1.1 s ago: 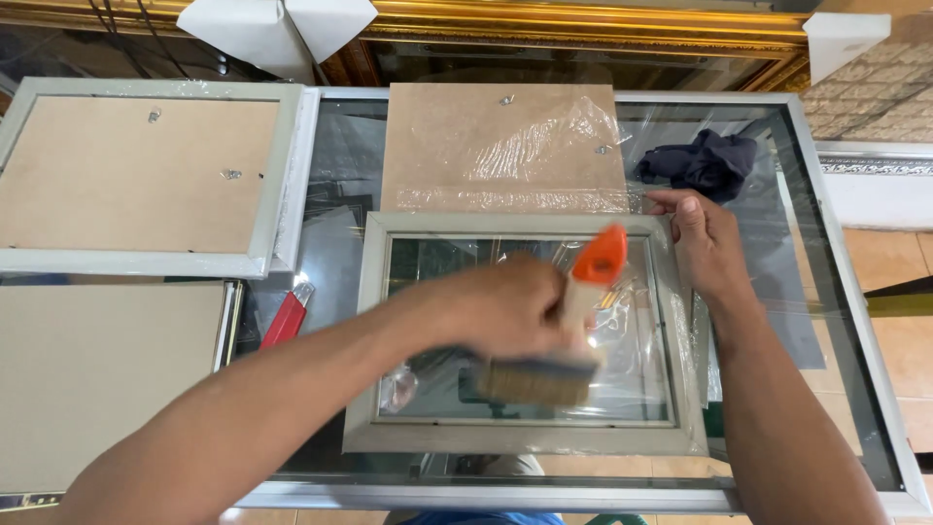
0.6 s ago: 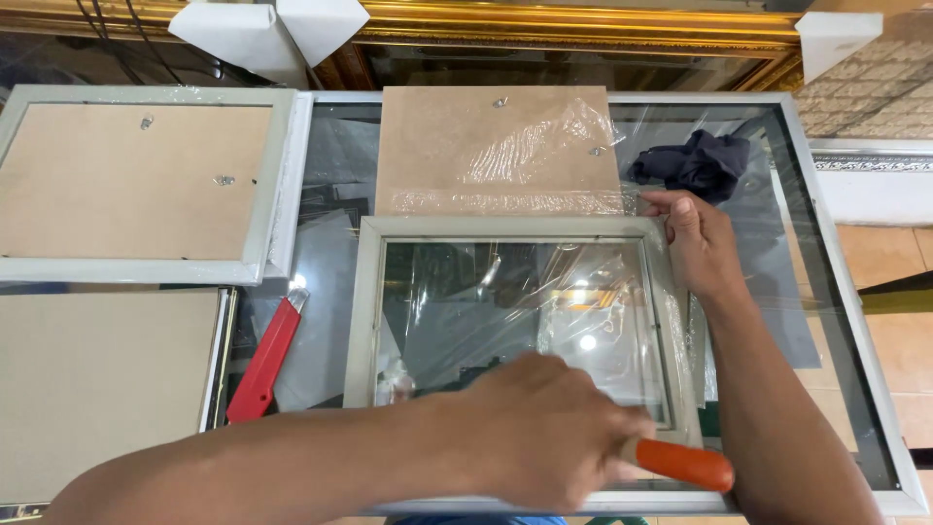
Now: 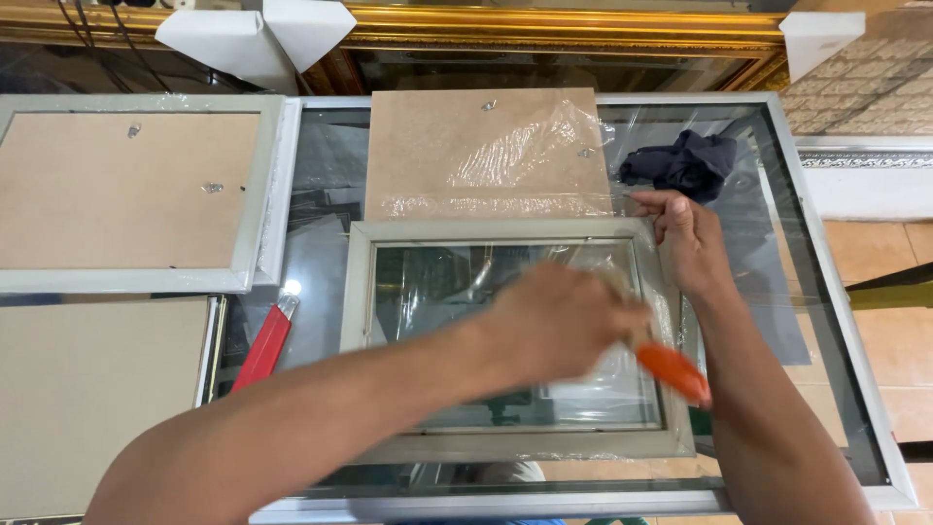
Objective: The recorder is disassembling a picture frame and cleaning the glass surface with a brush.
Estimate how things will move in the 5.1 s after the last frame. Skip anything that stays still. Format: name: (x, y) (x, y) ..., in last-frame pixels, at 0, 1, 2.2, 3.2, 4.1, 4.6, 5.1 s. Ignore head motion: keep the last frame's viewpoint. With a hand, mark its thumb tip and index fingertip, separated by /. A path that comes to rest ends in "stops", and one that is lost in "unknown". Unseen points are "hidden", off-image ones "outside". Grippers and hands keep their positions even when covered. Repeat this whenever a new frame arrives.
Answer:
wide paintbrush with orange-tipped handle: (630, 332) (638, 176) (493, 310) (502, 312) (745, 312) (516, 353) (483, 330)
left hand: (607, 324)/(617, 329) (419, 195)/(392, 162) (361, 230)/(360, 230) (372, 226)/(367, 231) stops
right hand: (681, 199)/(637, 198) (647, 225)/(677, 207) (553, 322)/(543, 286) (568, 320)/(557, 295) (834, 285)/(813, 278) (590, 346)/(570, 332) (546, 329)/(532, 313)

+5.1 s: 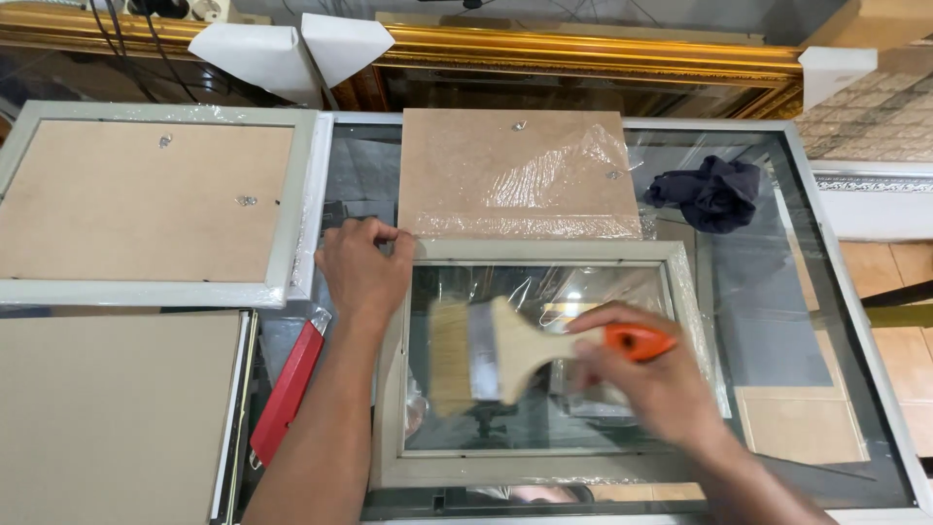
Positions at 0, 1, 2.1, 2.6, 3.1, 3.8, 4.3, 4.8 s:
wide paintbrush with orange-tipped handle: (528, 349) (730, 289) (540, 350) (670, 335) (754, 320) (735, 299) (714, 307) (505, 331)
right hand: (593, 348)/(577, 332) (817, 268)/(795, 268) (611, 333)/(596, 327) (737, 307)/(723, 304) (843, 299)/(818, 297) (814, 275)/(804, 276) (783, 306)/(766, 278) (550, 346)/(546, 311)

